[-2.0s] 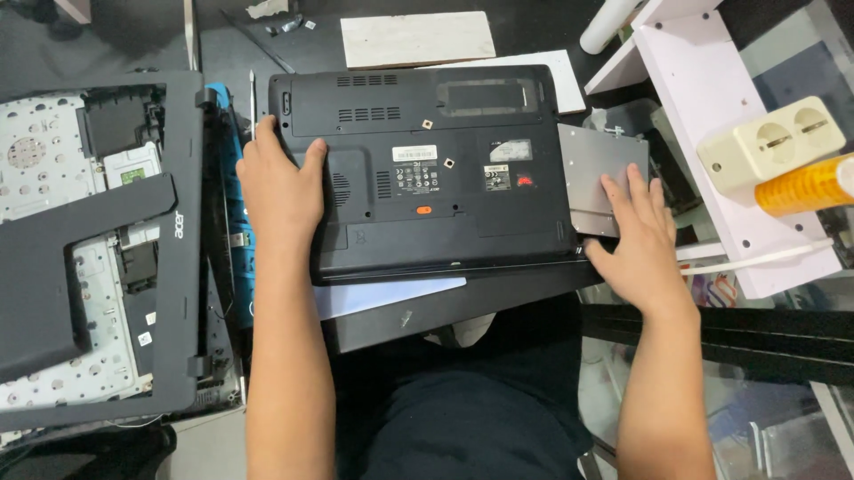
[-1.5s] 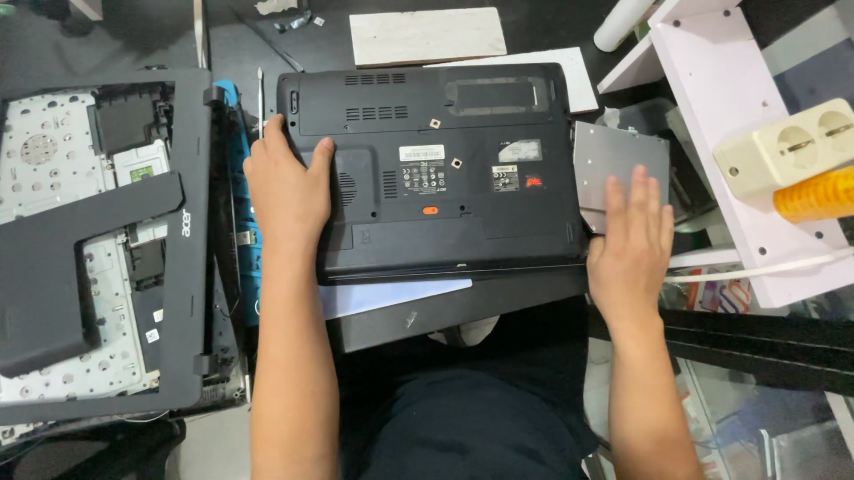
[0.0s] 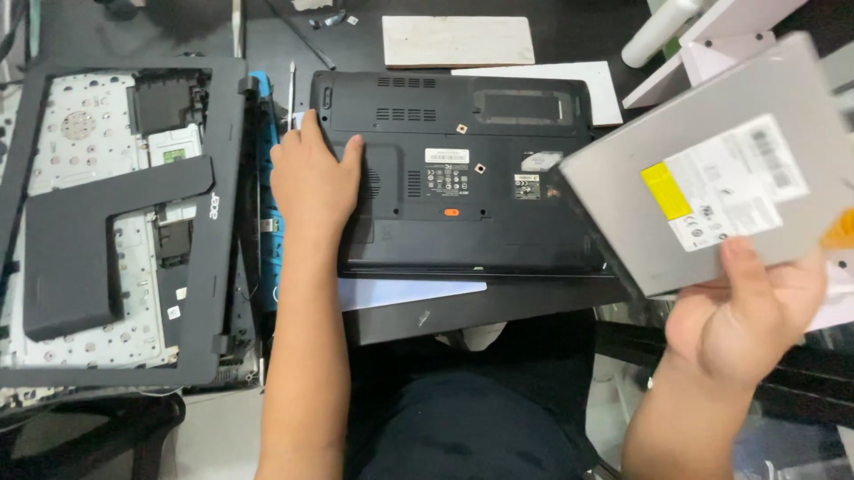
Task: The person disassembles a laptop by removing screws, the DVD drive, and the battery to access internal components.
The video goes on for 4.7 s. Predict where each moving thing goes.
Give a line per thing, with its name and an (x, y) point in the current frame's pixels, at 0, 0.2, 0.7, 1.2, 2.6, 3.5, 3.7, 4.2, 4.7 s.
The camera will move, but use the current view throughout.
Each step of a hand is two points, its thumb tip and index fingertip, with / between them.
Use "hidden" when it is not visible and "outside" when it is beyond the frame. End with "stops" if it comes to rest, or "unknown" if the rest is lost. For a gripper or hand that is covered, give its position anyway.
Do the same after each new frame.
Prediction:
silver DVD drive: (707, 180) (566, 205) (510, 225) (280, 227) (439, 221) outside outside outside outside
left hand: (356, 144)/(307, 115) (399, 154)/(366, 124) (456, 239)/(456, 196) (207, 292)/(190, 235) (379, 265)/(372, 212) (420, 275)/(410, 240) stops
right hand: (724, 234)/(752, 196) (625, 222)/(614, 197) (577, 225)/(556, 202) (633, 220)/(617, 211) (545, 225)/(531, 193) outside outside outside outside

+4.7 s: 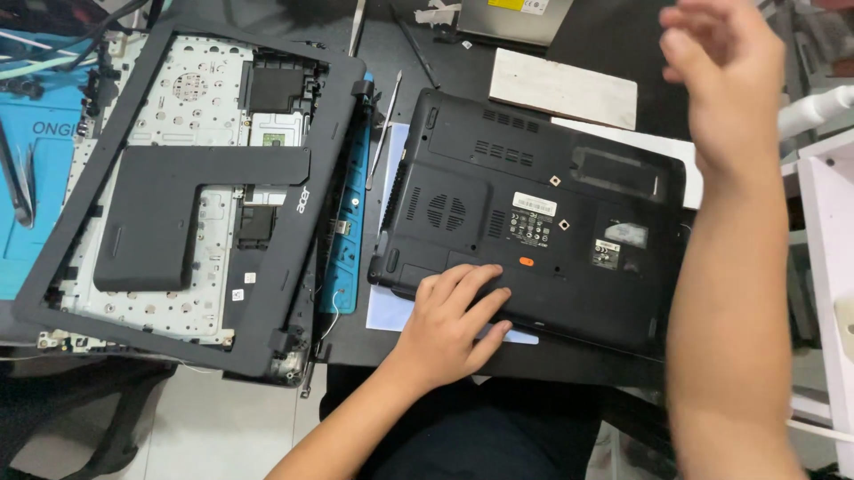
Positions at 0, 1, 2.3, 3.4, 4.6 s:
silver DVD drive: (518, 7) (518, 7) (560, 52) (524, 73) (524, 73)
left hand: (505, 327)/(505, 293) (435, 240)/(397, 197) (427, 242)/(397, 205) (423, 244)/(397, 204) (375, 254)/(380, 207)
right hand: (677, 41)/(688, 12) (657, 221)/(701, 191) (603, 35)/(605, 32) (716, 292)/(732, 271) (663, 277)/(671, 259)

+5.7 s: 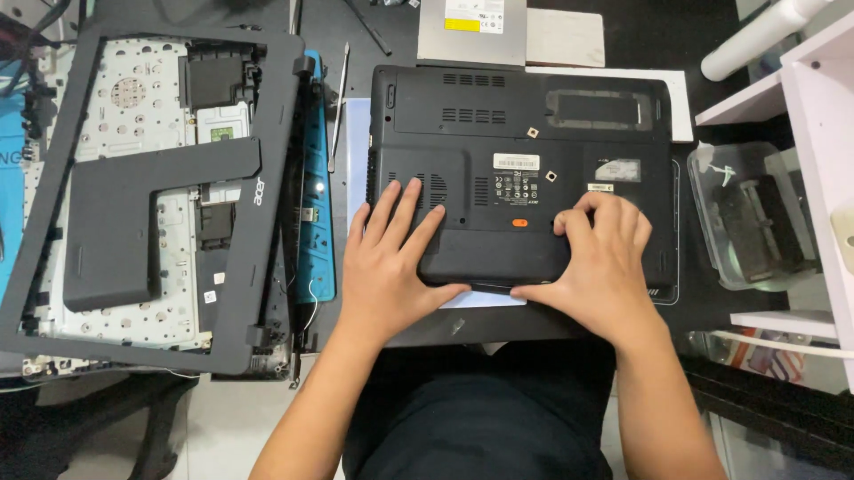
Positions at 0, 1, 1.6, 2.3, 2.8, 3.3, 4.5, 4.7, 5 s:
right hand: (519, 294)/(562, 229) (528, 297)/(562, 234) (590, 301)/(642, 249) (624, 292)/(676, 262) (624, 287)/(674, 262) (579, 233)/(579, 220) (538, 225)/(528, 214) (520, 221)/(527, 204) (516, 227)/(533, 207)

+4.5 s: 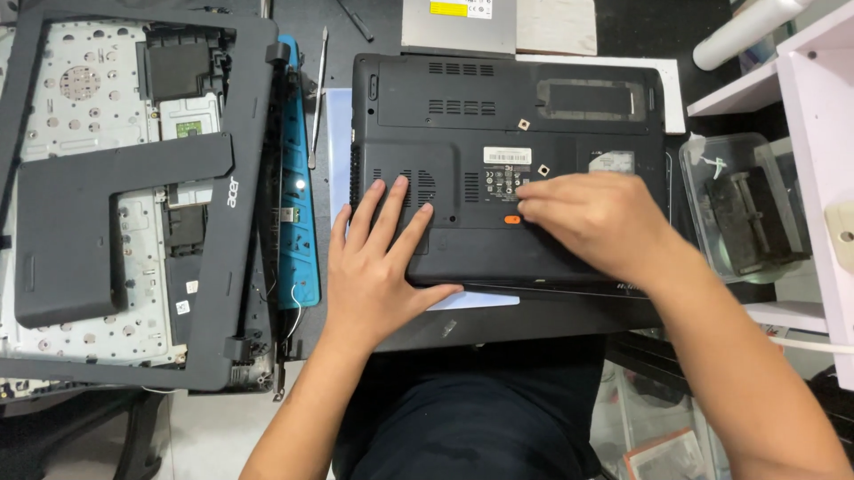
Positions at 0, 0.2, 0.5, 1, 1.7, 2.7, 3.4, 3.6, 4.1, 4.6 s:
left hand: (454, 289)/(427, 208) (454, 291)/(426, 210) (454, 292)/(426, 210) (453, 291)/(425, 209) (451, 292)/(428, 212) (457, 292)/(435, 225) stops
right hand: (535, 219)/(524, 208) (516, 215)/(524, 197) (512, 222)/(529, 201) (510, 221)/(532, 206) (511, 216)/(556, 204) (510, 215)/(545, 180) (526, 213)/(541, 190) (516, 217)/(539, 195) (512, 217)/(559, 209) (524, 230)/(550, 205)

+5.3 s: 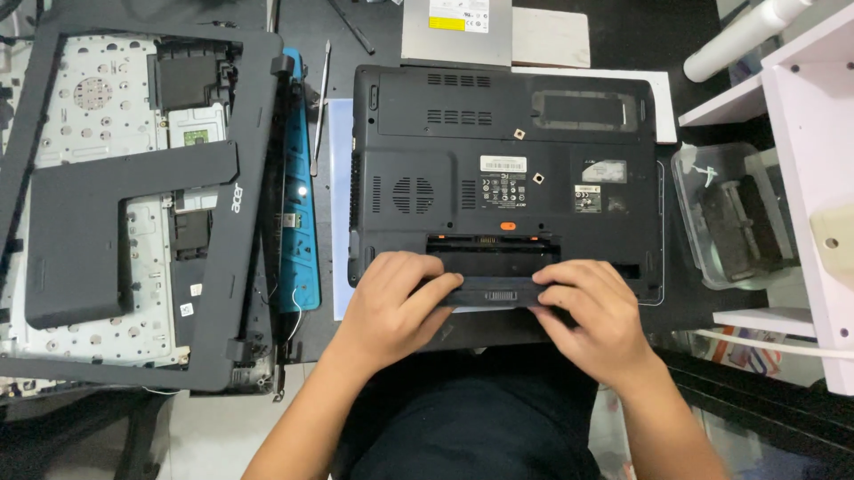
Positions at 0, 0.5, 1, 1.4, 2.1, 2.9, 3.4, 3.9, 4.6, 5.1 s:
black laptop battery with blue label: (500, 289) (501, 314) (512, 340) (527, 365) (501, 377) (46, 286) (341, 232) (497, 13) outside (476, 14)
left hand: (448, 309)/(455, 278) (441, 322)/(449, 307) (441, 348)/(451, 344) (409, 393)/(419, 346) (493, 409)/(503, 406) (102, 315)/(78, 221) (361, 299)/(325, 204) (477, 17)/(464, 7) outside (395, 3)/outside
right hand: (534, 310)/(545, 295) (529, 325)/(521, 319) (551, 343)/(540, 330) (577, 374)/(571, 355) (533, 367)/(526, 354) (526, 337)/(558, 325) (519, 337)/(558, 315) (624, 76)/(625, 53) (558, 29)/(566, 5) (576, 46)/(590, 7)

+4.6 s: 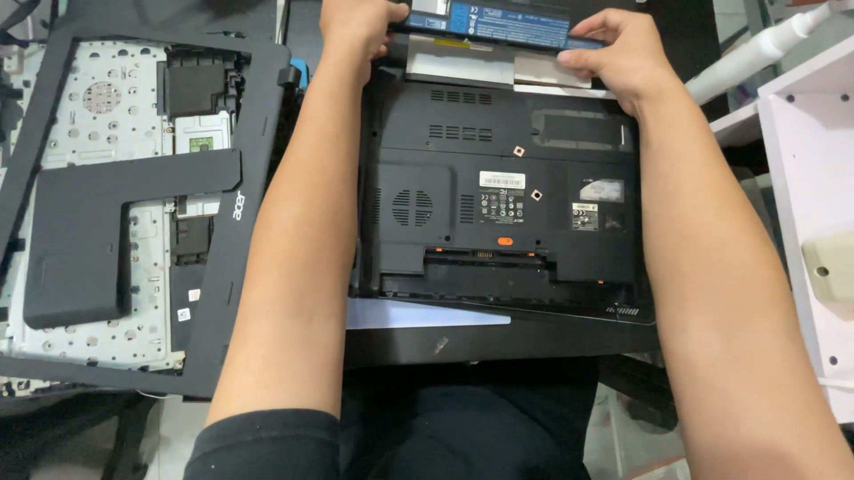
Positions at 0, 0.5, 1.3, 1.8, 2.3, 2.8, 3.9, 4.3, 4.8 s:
black laptop battery with blue label: (487, 23) (488, 37) hidden hidden hidden hidden hidden hidden (512, 107)
left hand: (401, 8)/(386, 15) (403, 25)/(370, 13) (545, 184)/(538, 150) (493, 278)/(497, 238) (533, 281)/(552, 244) (529, 279)/(550, 241) (438, 278)/(413, 212) (425, 267)/(393, 209) (418, 263)/(372, 208)
right hand: (564, 56)/(572, 32) (581, 74)/(597, 37) (607, 291)/(620, 283) (604, 321)/(614, 311) (580, 314)/(609, 296) (585, 305)/(604, 296) (595, 304)/(608, 300) (559, 291)/(585, 261) (618, 271)/(640, 255)

